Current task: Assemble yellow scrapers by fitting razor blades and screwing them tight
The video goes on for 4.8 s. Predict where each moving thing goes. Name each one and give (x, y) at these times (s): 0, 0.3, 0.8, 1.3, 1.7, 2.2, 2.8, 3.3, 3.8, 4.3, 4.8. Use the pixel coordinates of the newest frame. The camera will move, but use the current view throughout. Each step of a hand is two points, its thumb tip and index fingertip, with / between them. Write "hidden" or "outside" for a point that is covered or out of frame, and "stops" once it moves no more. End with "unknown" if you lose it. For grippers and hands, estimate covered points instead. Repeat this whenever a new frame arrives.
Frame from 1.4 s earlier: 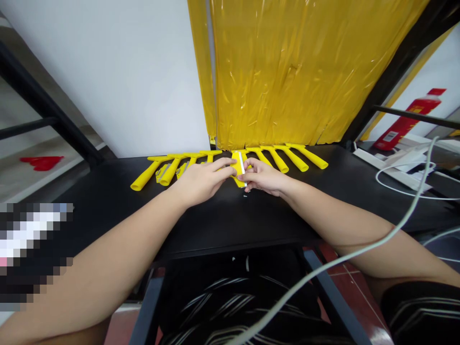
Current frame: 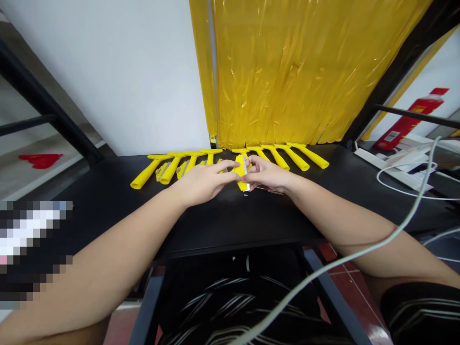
yellow scraper with blade: (230, 171) (227, 171) (214, 175) (213, 182) (214, 183) (208, 179) stops
small red-handled screwdriver: (269, 191) (269, 191) (269, 191) (269, 191) (269, 191) (269, 191) (249, 172) (248, 173) (248, 173) (247, 172) (250, 159)
left hand: (227, 180)/(238, 181) (223, 178)/(236, 178) (227, 176)/(232, 165) (232, 172)/(225, 161) (234, 174)/(227, 164) (223, 168)/(219, 157) (220, 165)/(215, 155) (220, 166)/(216, 155) (221, 167)/(217, 155) (222, 167)/(217, 156) (224, 164)/(215, 154)
right hand: (238, 182)/(246, 168) (250, 181)/(249, 180) (248, 187)/(249, 189) (241, 168)/(243, 168) (239, 168)/(245, 169) (250, 186)/(255, 180) (255, 180)/(255, 178) (252, 181)/(252, 179) (251, 181)/(253, 178) (250, 180)/(252, 178) (251, 164)/(254, 161)

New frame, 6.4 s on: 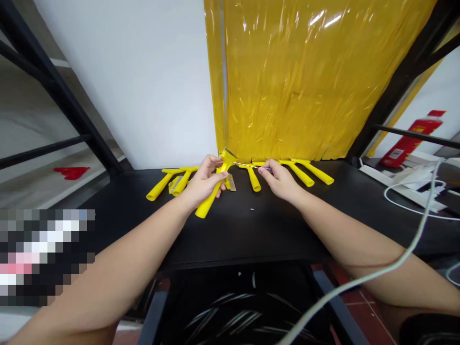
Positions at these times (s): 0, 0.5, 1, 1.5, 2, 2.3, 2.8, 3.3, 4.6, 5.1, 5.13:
yellow scraper with blade: (215, 187) (214, 188) (212, 184) (210, 186) (222, 200) (223, 202) (222, 201) (217, 196) stops
small red-handled screwdriver: (256, 168) (254, 175) (251, 179) (251, 204) hidden hidden hidden (254, 180) stops
left hand: (230, 174)/(220, 165) (230, 177)/(220, 168) (228, 177)/(218, 167) (225, 173)/(219, 164) (243, 191)/(238, 182) (247, 195)/(242, 186) (243, 193)/(239, 183) (235, 183)/(230, 173) (230, 181)/(227, 172) stops
right hand: (256, 169)/(261, 175) (252, 168)/(260, 182) (250, 178)/(249, 183) (255, 209)/(254, 214) (248, 184)/(251, 183) (247, 185)/(251, 185) (248, 188)/(257, 177) (253, 186)/(254, 182) stops

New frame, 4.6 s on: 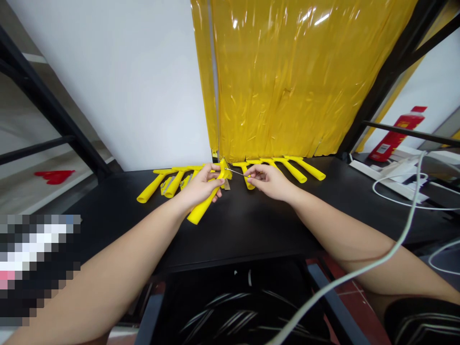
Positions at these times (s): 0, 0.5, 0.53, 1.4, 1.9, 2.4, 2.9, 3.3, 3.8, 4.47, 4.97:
right hand: (247, 181)/(245, 178) (246, 182)/(245, 179) (246, 182)/(245, 179) (247, 182)/(246, 179) (247, 181)/(245, 180) (249, 178)/(252, 176) (249, 174)/(253, 173) (250, 176)/(254, 173) (247, 174)/(250, 178) (250, 170)/(254, 178) (250, 170)/(255, 178)

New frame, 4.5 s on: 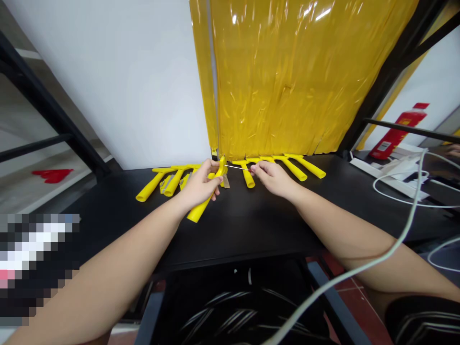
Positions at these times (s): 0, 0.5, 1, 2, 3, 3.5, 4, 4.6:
yellow scraper with blade: (209, 192) (209, 191) (209, 188) (208, 180) (221, 185) (218, 181) (228, 174) (233, 173)
small red-handled screwdriver: (248, 170) (248, 169) (248, 171) (248, 173) (244, 192) (241, 201) stops
left hand: (223, 178)/(220, 170) (224, 179)/(221, 171) (224, 178)/(222, 170) (220, 176)/(219, 163) (225, 167)/(203, 154) (228, 178)/(221, 170) (232, 168)/(231, 165) (220, 171)/(222, 170)
right hand: (250, 168)/(254, 176) (250, 168)/(255, 177) (246, 166)/(258, 179) (246, 167)/(257, 180) (226, 221)/(217, 203) (245, 185)/(241, 176) (251, 185)/(246, 181) (248, 188)/(245, 181)

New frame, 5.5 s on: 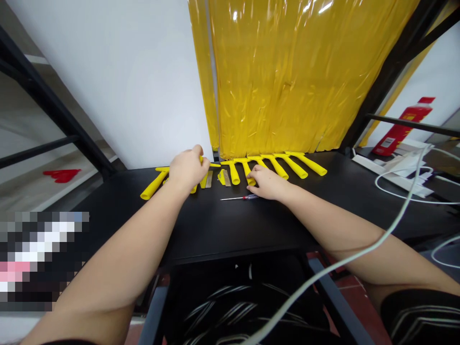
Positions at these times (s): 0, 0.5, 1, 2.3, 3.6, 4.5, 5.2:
yellow scraper handle: (203, 165) (210, 143) (245, 164) (251, 170) (249, 192) (210, 171) (205, 185)
yellow clamp plate: (221, 178) (221, 178) hidden (224, 203) (231, 213) stops
steel razor blade: (227, 177) (227, 177) hidden (228, 200) (233, 205) stops
left hand: (204, 159)/(202, 156) (205, 149)/(198, 146) (242, 190)/(241, 178) (216, 204)/(217, 205) (219, 201)/(218, 202) (213, 153)/(220, 159) (222, 176)/(217, 180)
right hand: (248, 187)/(246, 180) (244, 180)/(241, 164) (248, 165)/(244, 157) (252, 182)/(253, 171) (254, 199)/(254, 198) (240, 198)/(240, 199) (251, 207)/(244, 208)

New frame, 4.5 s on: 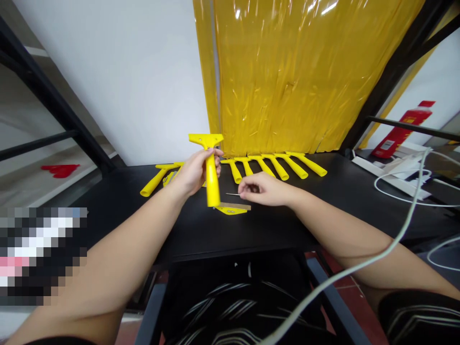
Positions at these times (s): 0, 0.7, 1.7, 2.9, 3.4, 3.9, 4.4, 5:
yellow scraper handle: (211, 169) (205, 183) (206, 183) (217, 176) (217, 176) (217, 176) (215, 174) (221, 179)
yellow clamp plate: (231, 211) (233, 209) (233, 205) (269, 211) stops
steel razor blade: (236, 206) (236, 206) (236, 206) (240, 199) (236, 199) (239, 201) (252, 179) (260, 176)
left hand: (214, 150)/(221, 157) (223, 174)/(217, 178) (223, 175)/(218, 178) (220, 179)/(230, 171) (220, 180)/(230, 171) (219, 180)/(230, 171) (216, 179)/(226, 168) (221, 183)/(232, 175)
right hand: (240, 196)/(241, 198) (251, 206)/(244, 206) (252, 207)/(241, 204) (256, 202)/(251, 203) (252, 205)/(246, 205) (252, 206)/(246, 202) (252, 190)/(254, 186) (252, 184)/(261, 178)

